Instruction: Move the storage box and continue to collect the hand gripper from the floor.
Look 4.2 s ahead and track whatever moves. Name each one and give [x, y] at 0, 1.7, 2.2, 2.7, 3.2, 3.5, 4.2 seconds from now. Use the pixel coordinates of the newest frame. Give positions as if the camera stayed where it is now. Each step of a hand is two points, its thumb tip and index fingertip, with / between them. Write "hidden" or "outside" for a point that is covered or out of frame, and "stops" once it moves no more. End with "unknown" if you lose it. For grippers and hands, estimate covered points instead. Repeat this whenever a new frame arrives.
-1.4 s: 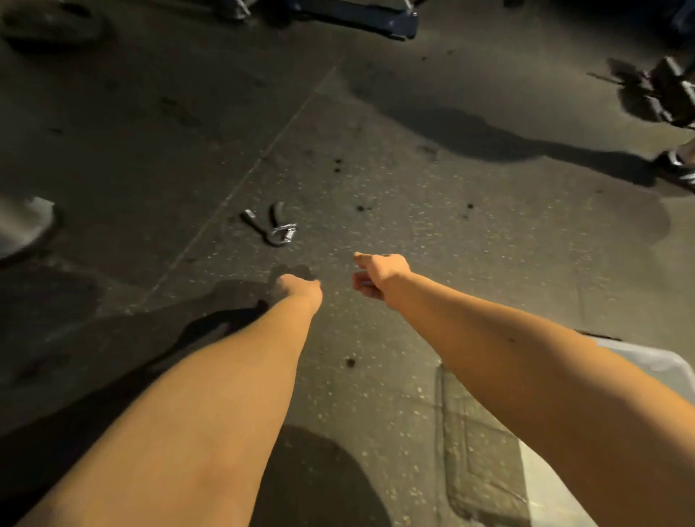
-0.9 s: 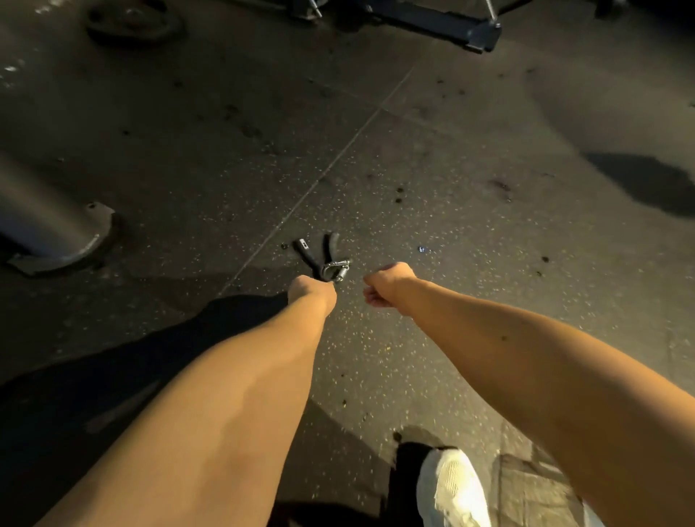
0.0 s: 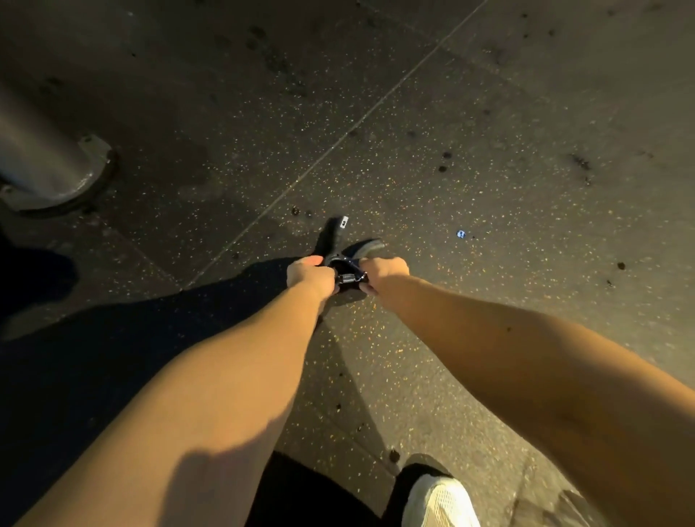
black hand gripper: [350, 256] outside outside outside outside stops
left hand: [333, 279]/[323, 259] outside outside outside outside outside outside
right hand: [363, 264]/[364, 271] outside outside outside outside outside outside

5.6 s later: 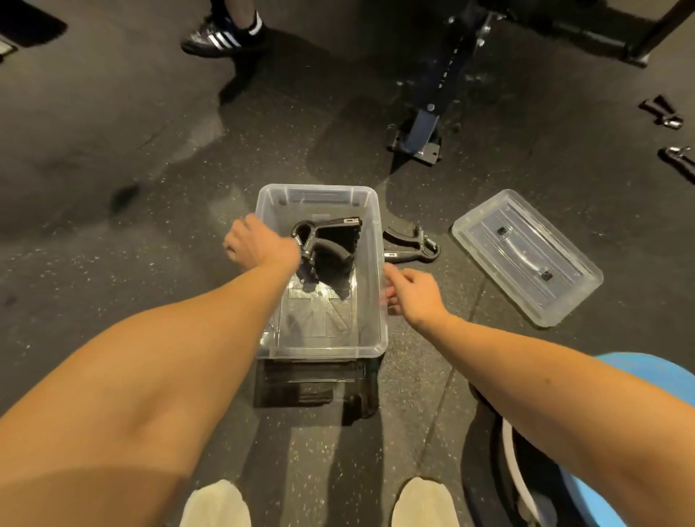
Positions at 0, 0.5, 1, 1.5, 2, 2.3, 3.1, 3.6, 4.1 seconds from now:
black hand gripper: [410, 247] [410, 247] [414, 244] [428, 261] [443, 200] [390, 188] [322, 211] [334, 191] [321, 213]
left hand: [281, 244]/[264, 230] [429, 251]/[429, 242] [410, 263]/[401, 252] [418, 272]/[414, 264] [433, 214]/[428, 206] [397, 210]/[389, 198] [307, 211]/[318, 210] [295, 193]/[301, 190] [292, 219]/[285, 198]
right hand: [383, 268]/[384, 290] [448, 263]/[448, 267] [440, 268]/[434, 251] [451, 276]/[442, 266] [465, 202]/[468, 210] [398, 182]/[405, 191] [342, 220]/[348, 230] [370, 211]/[369, 200] [347, 240]/[351, 233]

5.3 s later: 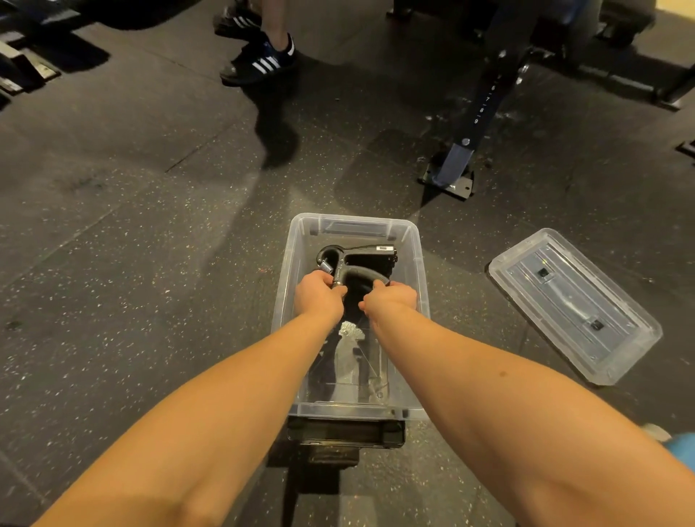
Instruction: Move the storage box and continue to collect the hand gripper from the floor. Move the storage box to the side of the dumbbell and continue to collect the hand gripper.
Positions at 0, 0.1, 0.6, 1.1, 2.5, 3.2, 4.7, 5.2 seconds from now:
clear plastic storage box: [350, 317] [350, 317] [352, 318] [462, 239] hidden hidden outside outside
black hand gripper: [353, 266] [353, 266] outside stops
left hand: [342, 285]/[332, 280] [345, 285]/[330, 279] [301, 302]/[273, 281] [333, 192]/[337, 187] unknown
right hand: [373, 285]/[371, 290] [369, 286]/[371, 291] [408, 331]/[420, 329] [579, 316]/[561, 292] unknown

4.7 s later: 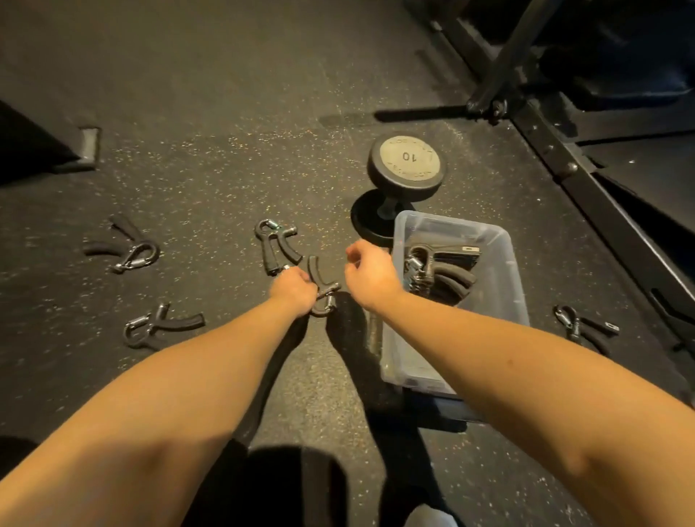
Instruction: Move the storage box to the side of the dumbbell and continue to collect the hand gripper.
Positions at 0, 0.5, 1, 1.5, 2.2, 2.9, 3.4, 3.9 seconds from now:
black hand gripper: [320, 289] [306, 286] [296, 286] [320, 256] [456, 259] [439, 257] stops
left hand: [314, 289]/[313, 287] [303, 309]/[300, 309] [289, 306]/[289, 301] [295, 254]/[304, 242] [455, 276]/[438, 267] [433, 271]/[436, 277] [434, 273]/[428, 267] [436, 271]/[426, 268]
right hand: [350, 266]/[346, 258] [320, 298]/[330, 280] [309, 285]/[311, 284] [350, 251]/[343, 264] [490, 275]/[484, 283] [473, 261]/[478, 264] [476, 272]/[470, 278] [478, 272]/[469, 276]

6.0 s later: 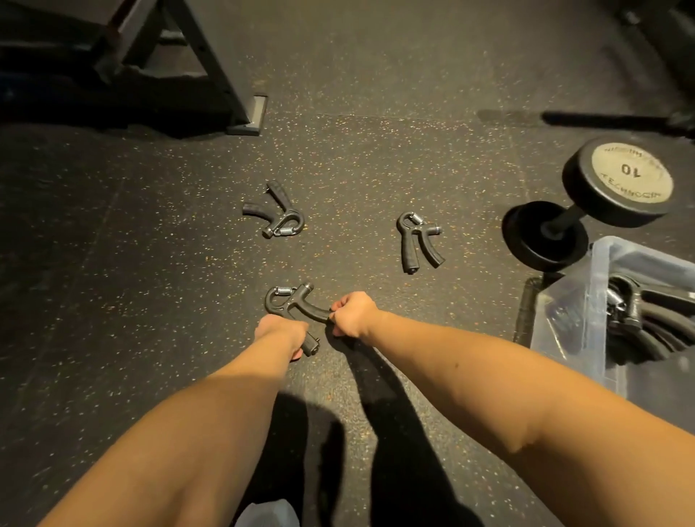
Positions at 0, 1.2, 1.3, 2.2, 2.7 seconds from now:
black hand gripper: [296, 312] outside outside outside outside
left hand: [311, 332]/[301, 337] outside/[670, 277] outside outside/[691, 362] outside
right hand: [334, 322]/[331, 316] outside/[687, 339] outside outside outside

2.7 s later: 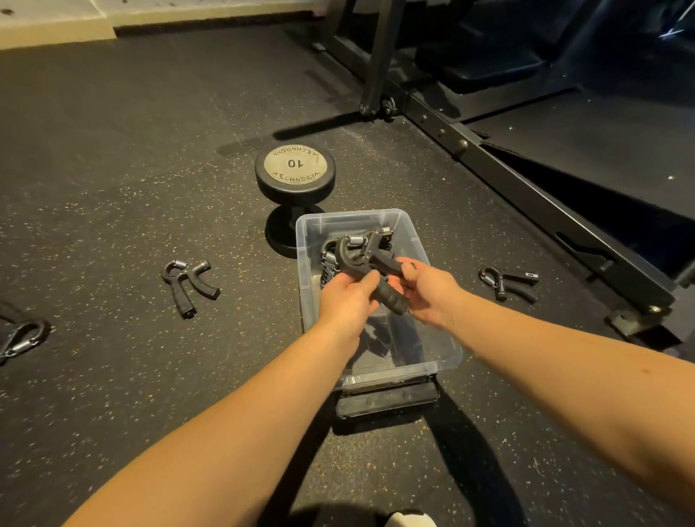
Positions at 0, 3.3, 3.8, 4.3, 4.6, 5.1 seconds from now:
black hand gripper: [369, 267] [357, 312] [355, 311] [356, 318] stops
left hand: [371, 275]/[373, 272] [352, 340]/[328, 327] [361, 327]/[330, 326] [349, 276]/[353, 270] [252, 260]/[248, 248] [176, 316]/[166, 320]
right hand: [405, 275]/[393, 266] [385, 335]/[387, 327] [384, 330]/[383, 317] [373, 257]/[371, 267] [282, 220]/[280, 232] [209, 305]/[207, 298]

